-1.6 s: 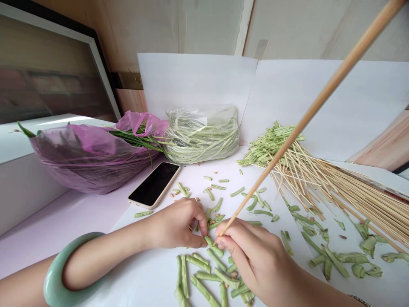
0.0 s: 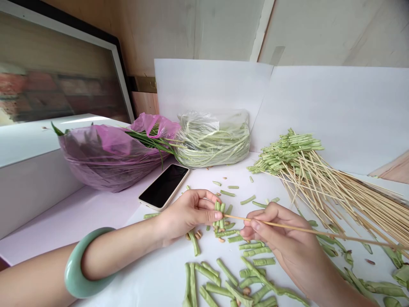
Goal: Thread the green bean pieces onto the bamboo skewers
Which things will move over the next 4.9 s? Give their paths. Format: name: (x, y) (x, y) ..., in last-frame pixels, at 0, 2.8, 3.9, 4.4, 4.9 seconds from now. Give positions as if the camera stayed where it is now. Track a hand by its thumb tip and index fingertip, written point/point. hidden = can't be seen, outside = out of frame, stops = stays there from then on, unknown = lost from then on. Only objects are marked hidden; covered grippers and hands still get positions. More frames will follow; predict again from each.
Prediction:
bamboo skewer: (313, 232) (254, 230) (285, 228) (281, 229) (287, 232)
green bean piece: (222, 217) (216, 173) (255, 172) (252, 174) (262, 179)
green bean piece: (217, 215) (213, 170) (254, 168) (251, 170) (261, 176)
left hand: (229, 217)/(220, 206) (222, 172)/(216, 171) (254, 174)/(245, 184) (249, 175)/(240, 184) (260, 185)/(246, 193)
right hand: (251, 221)/(261, 228) (272, 278)/(255, 257) (306, 272)/(286, 261) (301, 273)/(282, 267) (305, 268)/(285, 262)

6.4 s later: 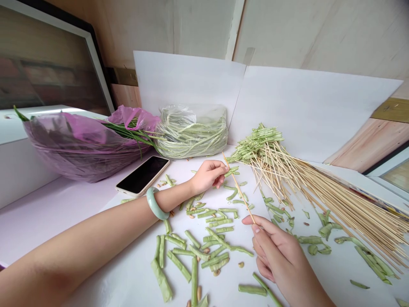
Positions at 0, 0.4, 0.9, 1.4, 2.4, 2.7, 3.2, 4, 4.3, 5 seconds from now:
bamboo skewer: (243, 198) (289, 220) (298, 209) (347, 126) (280, 142) (304, 134) (296, 150) (292, 158) (293, 162) (288, 168)
green bean piece: (231, 173) hidden hidden hidden (251, 192) (260, 174) (254, 163) (252, 165) (249, 167) (249, 170)
green bean piece: (231, 170) hidden hidden hidden (250, 195) (258, 177) (249, 163) (246, 166) (245, 167) (244, 170)
short green bean piece: hidden hidden hidden (225, 174) (225, 169) (228, 165) (226, 168) stops
left hand: (232, 169)/(223, 178) (225, 166)/(227, 174) (228, 190)/(236, 190) (221, 176)/(225, 176) (222, 173)/(226, 170) (227, 173)/(229, 162) (229, 172)/(228, 165) (230, 173)/(225, 167) (230, 174)/(224, 168) (229, 177)/(224, 170)
right hand: (251, 223)/(241, 225) (278, 201)/(268, 196) (285, 191)/(278, 176) outside/(334, 126) (251, 167)/(253, 173) (274, 151)/(276, 160) (270, 151)/(274, 155) (270, 156)/(275, 161) (269, 162)/(273, 164) (267, 165)/(273, 169)

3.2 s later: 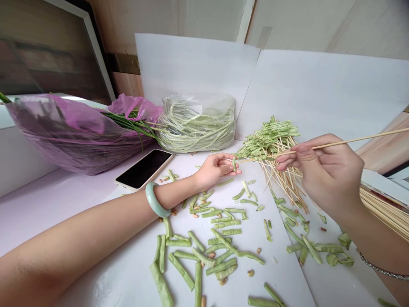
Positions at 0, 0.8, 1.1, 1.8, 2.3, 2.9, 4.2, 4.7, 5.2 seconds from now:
bamboo skewer: (329, 144) (321, 154) (320, 159) (312, 166) (312, 168) (314, 173) (318, 167) (320, 169) (322, 169)
green bean piece: (271, 159) (268, 162) (263, 163) (262, 167) (260, 166) (257, 168) (275, 165) (274, 169) (274, 170)
green bean piece: (265, 159) (260, 162) (257, 163) (256, 167) (254, 166) (251, 168) (264, 167) (263, 172) (262, 173)
left hand: (237, 168)/(236, 160) (239, 170)/(233, 163) (239, 170)/(232, 163) (238, 174)/(232, 166) (239, 174)/(233, 166) (240, 175)/(234, 166) (214, 152)/(223, 138) (230, 171)/(234, 164) (232, 170)/(233, 170)
right hand: (294, 145)/(297, 150) (292, 151)/(296, 157) (288, 158)/(292, 161) (286, 162)/(291, 167) (280, 164)/(285, 169) (275, 167)/(282, 176) (306, 158)/(314, 167) (302, 161)/(310, 171) (300, 160)/(308, 170)

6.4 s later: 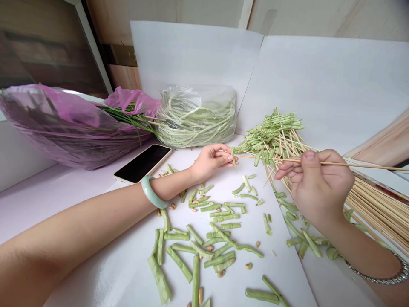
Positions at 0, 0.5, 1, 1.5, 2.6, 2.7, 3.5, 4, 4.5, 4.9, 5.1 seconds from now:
bamboo skewer: (323, 163) (327, 164) (325, 164) (323, 165) (323, 168) (323, 168) (323, 168) (323, 169) (325, 173) (324, 172) (321, 170)
green bean piece: (270, 158) (270, 159) (270, 158) (268, 159) (261, 159) (261, 159) (258, 160) (257, 161) (256, 168) (252, 167) (253, 165)
green bean piece: (258, 159) (256, 161) (258, 159) (256, 161) (254, 159) (254, 159) (252, 159) (250, 161) (249, 167) (246, 166) (247, 164)
left hand: (238, 158)/(233, 156) (240, 160)/(235, 157) (240, 156)/(234, 155) (239, 160)/(232, 157) (235, 160)/(232, 154) (235, 160)/(232, 154) (236, 162)/(233, 156) (236, 162)/(233, 157) (240, 169)/(236, 165) (239, 169)/(233, 163) (239, 163)/(234, 162)
right hand: (303, 152)/(306, 164) (302, 154)/(304, 167) (305, 153)/(305, 163) (302, 154)/(305, 166) (282, 159)/(286, 167) (280, 159)/(286, 166) (278, 160)/(280, 169) (274, 162)/(278, 164) (271, 163)/(277, 179) (268, 166)/(270, 170) (268, 165)/(272, 169)

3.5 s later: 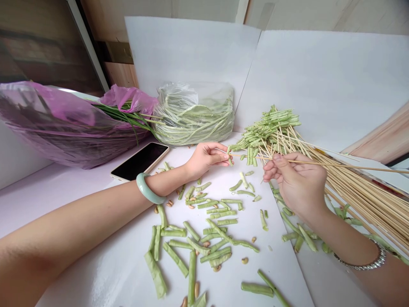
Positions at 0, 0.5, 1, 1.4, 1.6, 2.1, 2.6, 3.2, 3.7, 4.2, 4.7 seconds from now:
bamboo skewer: (318, 164) (318, 164) (320, 168) (319, 167) (316, 165) (317, 154) (312, 149) (325, 152) (322, 154) (322, 155) (318, 155)
green bean piece: (254, 157) (253, 158) (252, 164) (248, 164) (249, 162) (254, 162) (252, 167) (265, 161) (263, 159) stops
green bean piece: (249, 156) (246, 158) (245, 163) (242, 163) (243, 161) (244, 166) (244, 172) (256, 164) (253, 162) stops
left hand: (232, 158)/(230, 153) (232, 159)/(230, 154) (236, 166)/(232, 162) (235, 165)/(230, 160) (235, 160)/(231, 159) (225, 135)/(228, 150) (200, 172)/(206, 170) (230, 159)/(233, 161) (227, 164)/(233, 163) (230, 166)/(234, 163) (233, 164)/(233, 161)
right hand: (274, 156)/(276, 165) (270, 158)/(274, 160) (267, 159)/(273, 175) (264, 162)/(266, 167) (264, 161)/(268, 165) (272, 156)/(278, 163) (269, 157)/(273, 165) (288, 151)/(296, 158) (286, 152)/(292, 157) stops

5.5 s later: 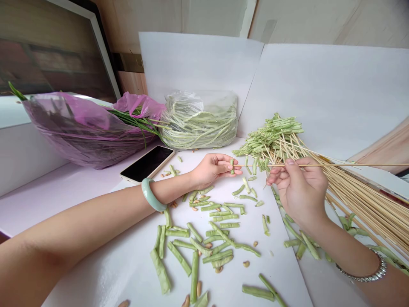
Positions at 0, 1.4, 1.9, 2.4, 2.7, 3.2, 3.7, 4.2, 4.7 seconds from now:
bamboo skewer: (321, 165) (324, 172) (325, 172) (319, 172) (321, 172) (323, 174) (322, 173) (323, 176) (323, 177)
green bean piece: (266, 165) (260, 166) (261, 164) (260, 164) (259, 166) (260, 170) (257, 168) stops
right hand: (282, 160)/(294, 165) (276, 165)/(285, 172) (278, 162)/(286, 169) (278, 163)/(285, 168) (278, 166)/(285, 171) (274, 167)/(283, 178) (273, 167)/(281, 174) (272, 170)/(277, 175) (273, 169)/(280, 179)

